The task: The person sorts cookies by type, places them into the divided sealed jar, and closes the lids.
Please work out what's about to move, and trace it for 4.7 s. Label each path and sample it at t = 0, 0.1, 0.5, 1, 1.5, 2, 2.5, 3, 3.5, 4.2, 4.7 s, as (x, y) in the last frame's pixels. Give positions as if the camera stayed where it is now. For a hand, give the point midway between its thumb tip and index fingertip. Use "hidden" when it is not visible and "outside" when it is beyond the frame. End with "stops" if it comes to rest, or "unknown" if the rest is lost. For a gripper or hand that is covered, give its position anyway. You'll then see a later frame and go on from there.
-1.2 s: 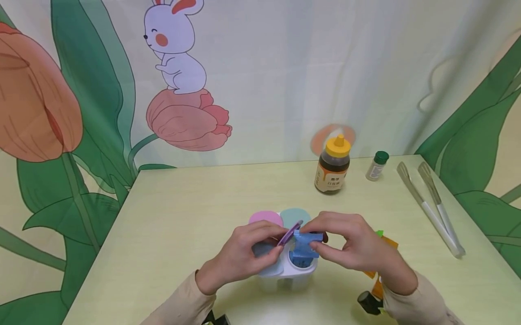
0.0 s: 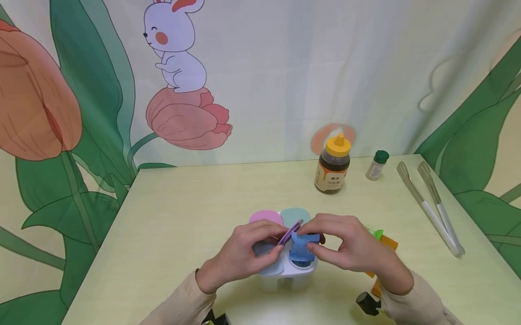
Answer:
blue cookie packet: (304, 247) (305, 247) (304, 250) (301, 255) (300, 256) (302, 257) (300, 257) (300, 257) (301, 258) hidden hidden
left hand: (285, 234) (285, 234) (285, 234) (284, 234) (285, 235) (286, 236) (286, 237) (287, 238) (289, 243) (292, 249) (294, 250)
right hand: (301, 235) (302, 236) (301, 238) (301, 245) (299, 258) (300, 256) (302, 263) (304, 260) (309, 257) (309, 252) (299, 255)

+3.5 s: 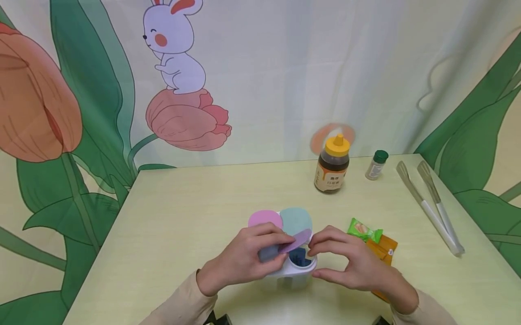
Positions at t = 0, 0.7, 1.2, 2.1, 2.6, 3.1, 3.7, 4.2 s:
left hand: (288, 243) (291, 249) (293, 250) (298, 259) stops
right hand: (308, 257) (308, 252) (298, 255) stops

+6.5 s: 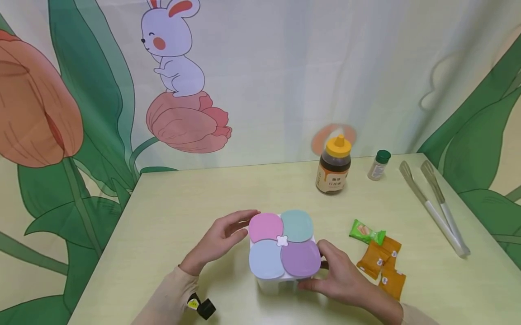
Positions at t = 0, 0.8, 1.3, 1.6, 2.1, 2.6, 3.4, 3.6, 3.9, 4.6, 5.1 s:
divided jar with four pastel flip lids: (284, 250) (283, 250) (283, 251) (284, 250) (284, 248) (284, 245) (284, 242) (284, 241) (285, 239) (287, 235) (287, 234)
left hand: (255, 217) (262, 234) (265, 236) (264, 237) (264, 237) (263, 237) (263, 241) (264, 241) (264, 241) (266, 244) (266, 246)
right hand: (298, 260) (297, 259) (295, 259) (295, 259) (298, 257) (300, 251) (302, 244) (302, 242) (303, 238) (306, 231) (307, 224)

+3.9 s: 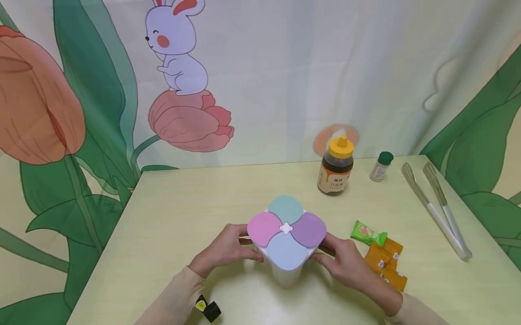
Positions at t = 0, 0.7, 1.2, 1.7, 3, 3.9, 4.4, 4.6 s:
right hand: (304, 239) (307, 231) (309, 225) (307, 221) (305, 218) (317, 217) (328, 217) (332, 220)

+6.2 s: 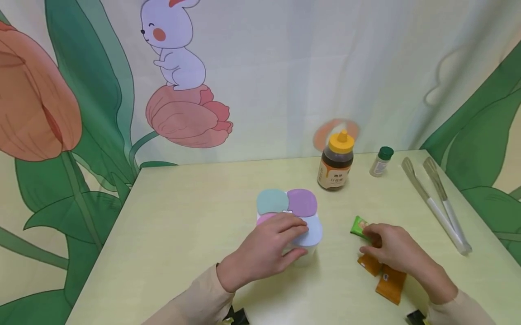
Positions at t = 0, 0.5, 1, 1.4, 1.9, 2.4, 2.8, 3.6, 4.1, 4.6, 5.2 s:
orange cookie packet: (370, 263) (370, 262) (368, 262) (368, 262) (368, 264) (366, 265) (363, 266) (361, 257) (353, 245) (349, 238) (342, 229)
left hand: (304, 235) (303, 236) (301, 235) (302, 235) (300, 235) (298, 227) (298, 226) (298, 221) (293, 218) (292, 216) (289, 216)
right hand: (353, 237) (356, 240) (356, 243) (357, 244) (357, 250) (354, 252) (349, 259) (346, 247) (343, 234) (341, 227) (338, 220)

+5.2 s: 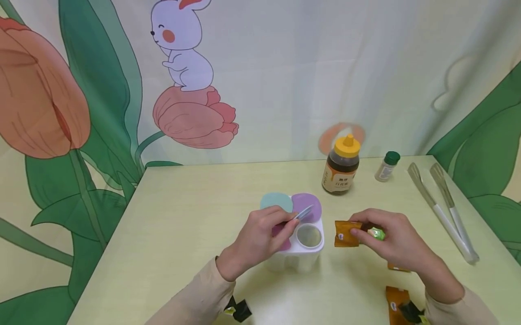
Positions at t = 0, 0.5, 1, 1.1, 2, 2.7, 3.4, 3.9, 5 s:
orange cookie packet: (348, 234) (345, 230) (339, 227) (338, 227) (321, 225) (312, 228) (311, 229) (310, 230) (308, 237)
right hand: (343, 224) (342, 222) (337, 219) (336, 219) (320, 218) (311, 220) (310, 221) (310, 222) (309, 231)

